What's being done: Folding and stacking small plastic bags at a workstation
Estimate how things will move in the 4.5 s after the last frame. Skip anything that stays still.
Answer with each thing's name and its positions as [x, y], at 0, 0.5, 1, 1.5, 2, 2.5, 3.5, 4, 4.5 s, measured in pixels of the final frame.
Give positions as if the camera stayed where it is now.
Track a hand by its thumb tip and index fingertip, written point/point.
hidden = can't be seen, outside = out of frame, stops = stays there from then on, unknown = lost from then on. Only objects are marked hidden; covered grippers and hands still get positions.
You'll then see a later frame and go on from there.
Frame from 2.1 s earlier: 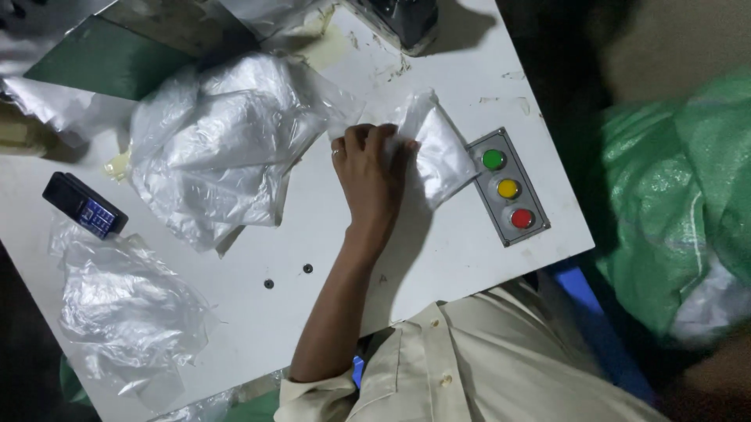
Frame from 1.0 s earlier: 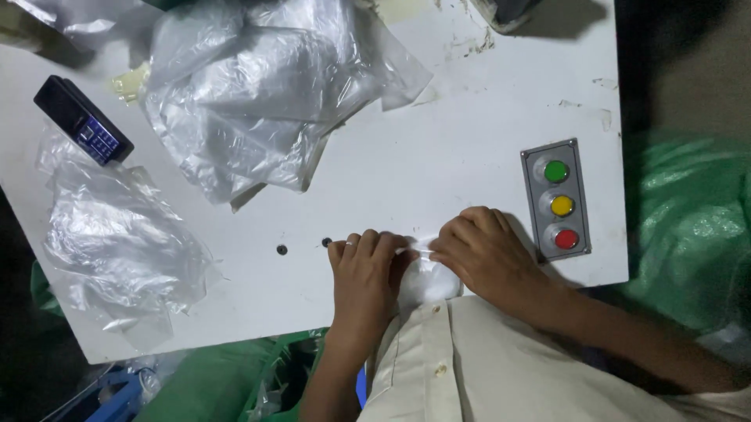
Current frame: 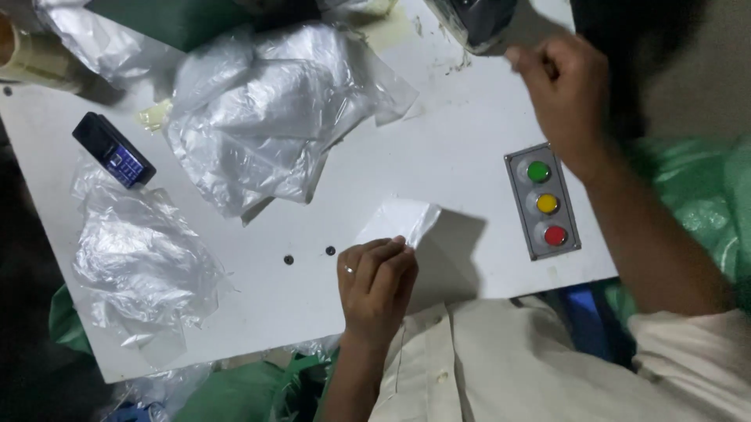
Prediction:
small folded packet of plastic bags: [399, 227] [469, 236] hidden hidden hidden hidden hidden hidden hidden
bundle of small clear plastic bags: hidden hidden hidden outside outside outside [486, 185] [446, 225] [488, 341]
bundle of small clear plastic bags: hidden hidden hidden [81, 27] [90, 7] [27, 95] [319, 256] stops
left hand: [414, 252]/[411, 257] [460, 240]/[448, 241] [329, 188]/[332, 191] [108, 107]/[116, 102] [135, 35]/[146, 47] [66, 121]/[11, 114] [468, 193]/[455, 212] [460, 243]/[424, 230] [459, 343]/[457, 321]
right hand: [512, 59]/[537, 87] [466, 234]/[477, 207] [563, 194]/[575, 186] outside outside [418, 40]/outside [488, 242]/[491, 222] [455, 266]/[444, 224] [509, 320]/[497, 300]

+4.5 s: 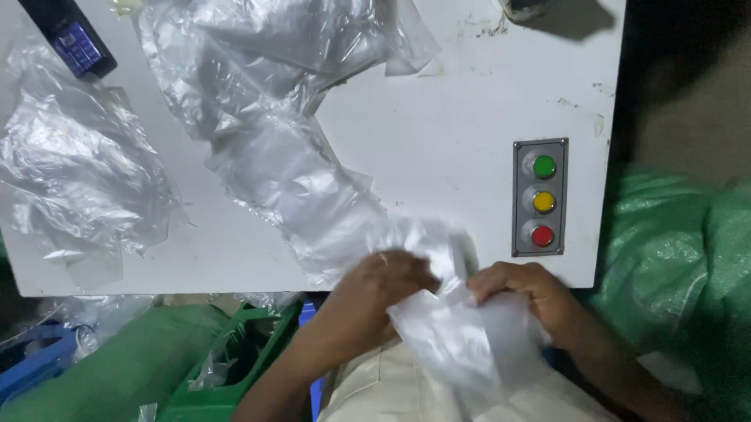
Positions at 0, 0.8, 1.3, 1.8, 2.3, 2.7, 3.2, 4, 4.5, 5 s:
bundle of small clear plastic bags: [458, 322] [450, 223] [452, 205] [441, 235] [412, 243] [432, 217] [457, 176] [428, 188] [438, 218] [427, 214]
single clear wrapper bag: hidden hidden [96, 214] [200, 209] [376, 209] [418, 210] [456, 177] hidden hidden hidden
left hand: [431, 320]/[431, 297] [426, 260]/[420, 235] [119, 191]/[113, 196] [233, 226]/[225, 224] [367, 204]/[378, 219] [427, 207]/[419, 204] [442, 201]/[442, 182] [412, 177]/[408, 150] [435, 211]/[428, 197] [417, 193]/[411, 195]
right hand: [480, 305]/[472, 283] [442, 262]/[455, 227] [442, 231]/[444, 201] [429, 266]/[443, 240] [416, 249]/[412, 226] [449, 219]/[446, 179] [504, 184]/[496, 164] [431, 253]/[423, 217] [448, 240]/[472, 155] [443, 227]/[449, 178]

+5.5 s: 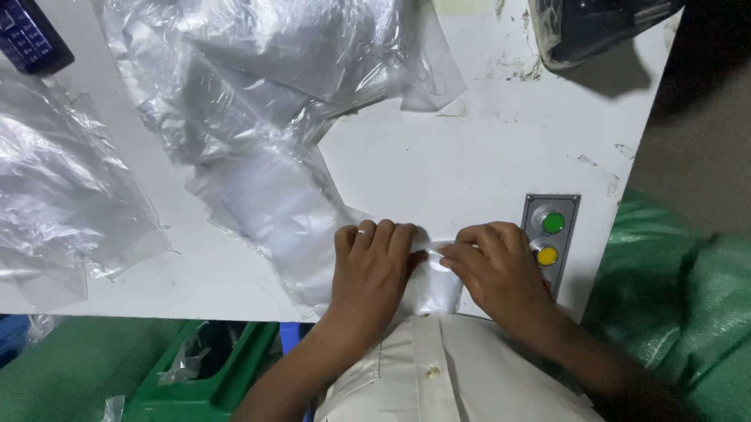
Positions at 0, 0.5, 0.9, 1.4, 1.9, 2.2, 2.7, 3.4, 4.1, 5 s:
bundle of small clear plastic bags: [429, 279] [417, 216] [430, 220] [440, 203] [521, 156] stops
bundle of small clear plastic bags: [276, 220] [276, 220] [276, 220] [276, 220] [276, 220] [276, 220] [381, 328] [401, 267] [397, 295] [366, 296]
single clear wrapper bag: hidden hidden hidden hidden hidden hidden hidden hidden [60, 202] [294, 253]
left hand: [423, 252]/[409, 245] [423, 255]/[420, 269] [442, 253]/[441, 258] [478, 249]/[467, 254] [283, 250]/[274, 253] [257, 227]/[198, 215] [342, 343]/[333, 318] [369, 306]/[364, 272] [65, 226]/[90, 225] [307, 271]/[285, 280]
right hand: [443, 258]/[443, 247] outside [643, 47]/[641, 90] [476, 238]/[477, 253] [486, 226]/[509, 203] [366, 303]/[348, 262] [406, 338]/[399, 269] [403, 295]/[412, 254] [379, 330]/[383, 302] [352, 322]/[345, 289]

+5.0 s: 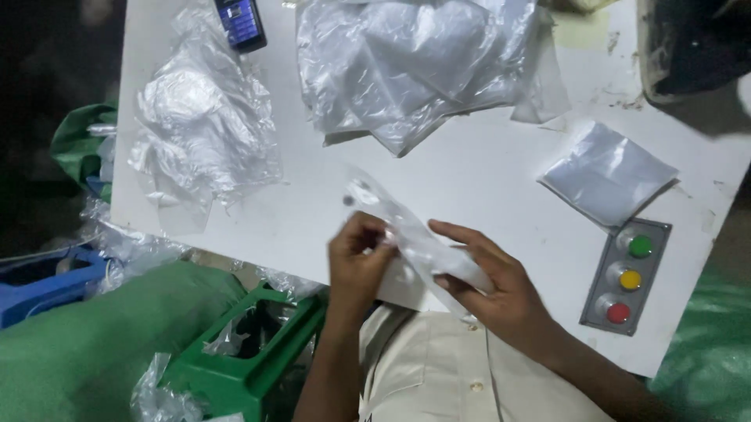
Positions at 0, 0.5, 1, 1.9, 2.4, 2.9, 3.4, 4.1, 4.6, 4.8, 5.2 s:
bundle of small clear plastic bags: [452, 264] [497, 240] [468, 245] [495, 185] [469, 217] [479, 250] [466, 254] [469, 275] [459, 220] [453, 220] [471, 216]
single clear wrapper bag: [393, 217] [457, 220] [462, 232] [499, 184] hidden hidden hidden hidden hidden hidden hidden
left hand: [400, 236]/[381, 238] [416, 213]/[424, 225] [433, 212]/[439, 226] [498, 228]/[490, 220] [468, 198]/[468, 187] [477, 244]/[475, 236] [459, 235]/[460, 239] [455, 248]/[453, 243] [454, 247]/[456, 251] [463, 252]/[463, 254] [502, 247]/[503, 248]
right hand: [439, 279]/[436, 251] [474, 254]/[480, 238] [471, 265]/[463, 255] [538, 213]/[546, 192] [505, 197]/[497, 177] [485, 274]/[517, 216] [484, 274]/[491, 237] [489, 251]/[493, 245] [737, 83]/outside outside [632, 181]/[633, 188]

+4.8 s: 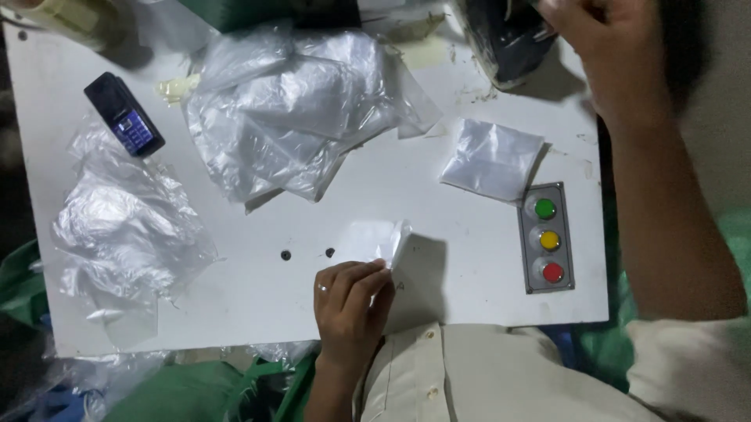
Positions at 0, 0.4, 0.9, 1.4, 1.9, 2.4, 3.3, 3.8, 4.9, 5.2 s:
bundle of small clear plastic bags: [375, 246] [394, 236] [460, 233] [505, 158] [490, 158] stops
small folded packet of plastic bags: hidden hidden hidden [375, 178] [422, 228] [424, 283] [417, 290] [398, 225] [554, 111] [554, 111]
left hand: [389, 273]/[387, 275] [422, 256]/[422, 257] [414, 202]/[411, 202] [335, 185]/[336, 185] [414, 225]/[387, 198] [405, 262]/[400, 253] [401, 264]/[390, 263] [410, 246]/[408, 250] [215, 102]/[225, 97] outside/[140, 30]
right hand: outside/[572, 9] [507, 163]/[508, 169] [470, 225]/[475, 208] [441, 256]/[478, 166] [417, 299]/[414, 244] [432, 267]/[433, 217] [414, 259]/[414, 253] [542, 3]/[560, 3] [447, 139]/[465, 89] outside

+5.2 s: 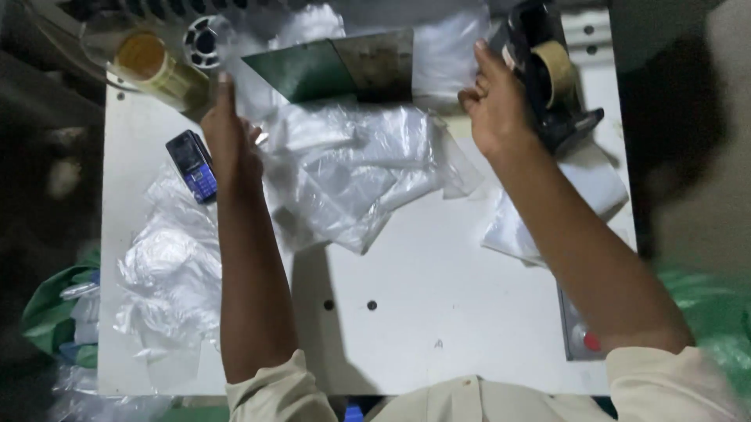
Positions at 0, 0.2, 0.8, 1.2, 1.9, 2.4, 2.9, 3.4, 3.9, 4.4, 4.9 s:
bundle of small clear plastic bags: [448, 53] [445, 45] [529, 192] [528, 255] [424, 294] [481, 394] [467, 361] [451, 379] [426, 360] [453, 337] [421, 334]
bundle of small clear plastic bags: [252, 70] [248, 60] [350, 256] [362, 266] stops
single clear wrapper bag: hidden hidden hidden hidden hidden hidden hidden hidden hidden [204, 282] [325, 289]
left hand: [228, 76]/[233, 102] [275, 84]/[263, 98] [330, 262]/[308, 231] [506, 276]/[529, 256] [457, 346]/[436, 319] [464, 404]/[442, 363] [456, 387]/[433, 421] [457, 401]/[444, 383] [415, 359]/[415, 330] [203, 290]/[210, 297] [345, 312]/[331, 316]
right hand: [480, 44]/[480, 47] [425, 47]/[439, 39] [518, 210]/[543, 200] [518, 282]/[537, 250] [501, 264]/[495, 228] [482, 140]/[488, 134] [509, 374]/[494, 320] [491, 374]/[452, 361] [441, 376]/[427, 313] [451, 341]/[453, 303] [424, 351]/[414, 330]

